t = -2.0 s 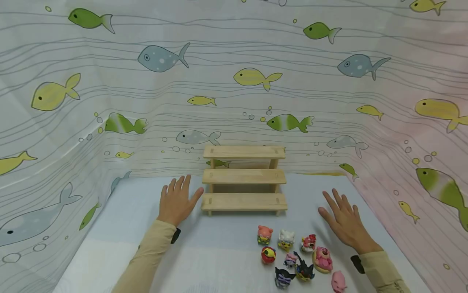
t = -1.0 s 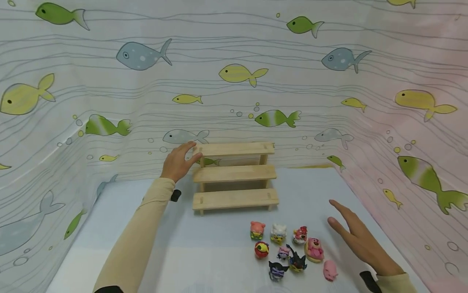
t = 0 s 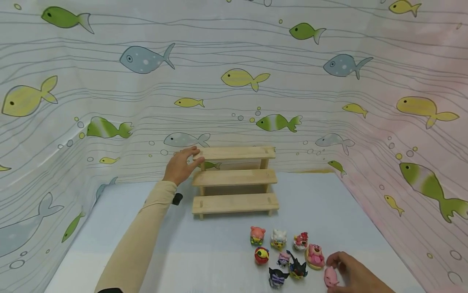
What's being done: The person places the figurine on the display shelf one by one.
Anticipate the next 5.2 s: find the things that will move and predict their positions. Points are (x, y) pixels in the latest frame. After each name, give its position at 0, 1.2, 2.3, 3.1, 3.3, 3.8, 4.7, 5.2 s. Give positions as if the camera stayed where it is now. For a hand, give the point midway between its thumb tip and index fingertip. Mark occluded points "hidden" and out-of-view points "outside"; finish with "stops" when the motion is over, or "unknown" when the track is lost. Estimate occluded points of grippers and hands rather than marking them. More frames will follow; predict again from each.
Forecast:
small pink pig figurine: (331, 278) (329, 234) (255, 173) (226, 148) (220, 148) (213, 151) stops
right hand: (324, 277) (324, 235) (249, 175) (220, 148) (214, 148) (207, 150) (208, 151) (216, 155)

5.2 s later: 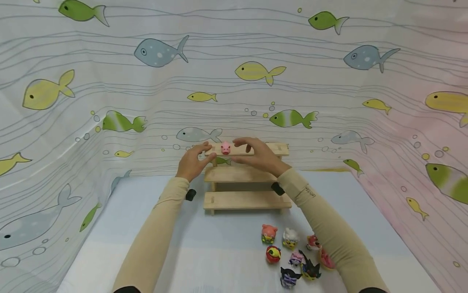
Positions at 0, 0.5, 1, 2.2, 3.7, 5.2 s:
pink bear figurine on a tart base: (326, 260) (326, 260) (326, 260) (326, 260) (332, 256) (307, 196)
right hand: (229, 151) (260, 175) (300, 209) (332, 264) (329, 257) (306, 197)

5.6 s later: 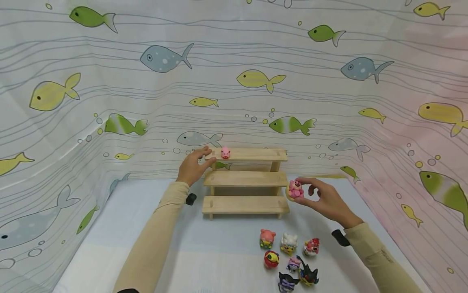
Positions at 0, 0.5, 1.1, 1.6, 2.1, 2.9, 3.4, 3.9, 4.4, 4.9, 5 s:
pink bear figurine on a tart base: (295, 190) (285, 179) (264, 166) (255, 153) (248, 151) stops
right hand: (293, 191) (283, 180) (262, 167) (251, 153) (244, 150) (242, 149) (243, 149) (252, 149) (266, 160) (279, 185) (283, 191)

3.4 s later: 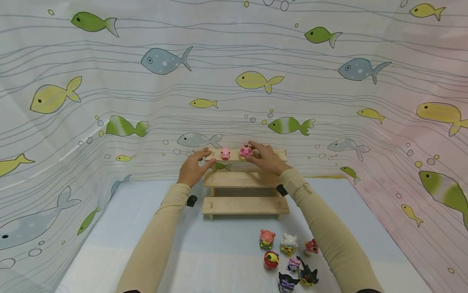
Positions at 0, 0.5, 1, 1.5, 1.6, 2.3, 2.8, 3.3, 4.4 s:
right hand: (243, 149) (252, 150) (265, 161) (278, 185) (282, 191) (308, 222) (310, 238) (308, 247) (306, 250)

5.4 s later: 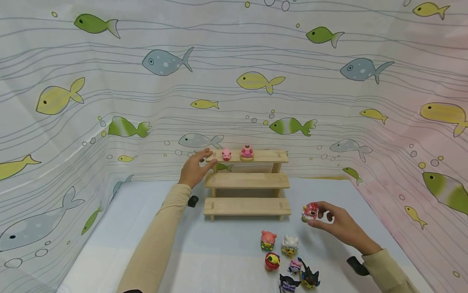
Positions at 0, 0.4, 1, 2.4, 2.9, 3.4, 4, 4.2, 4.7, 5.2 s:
red bear ice cream figurine: (310, 212) (303, 198) (290, 181) (267, 146) stops
right hand: (306, 216) (299, 203) (286, 185) (262, 149) (262, 151) (262, 151) (267, 146) (273, 145) (284, 165) (291, 193)

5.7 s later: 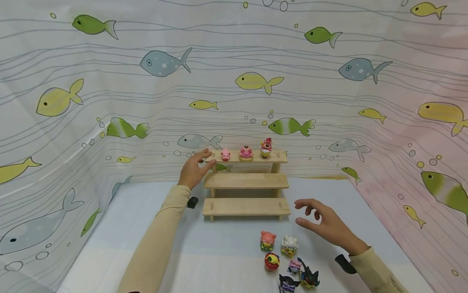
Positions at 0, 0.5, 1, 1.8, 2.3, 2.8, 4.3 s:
white-hooded yellow figurine: (290, 245) (290, 245) (290, 245) (290, 244) (289, 244) (291, 241) (274, 213)
right hand: (292, 213) (291, 235) (285, 242) (285, 244) (285, 242) (286, 238) (270, 212)

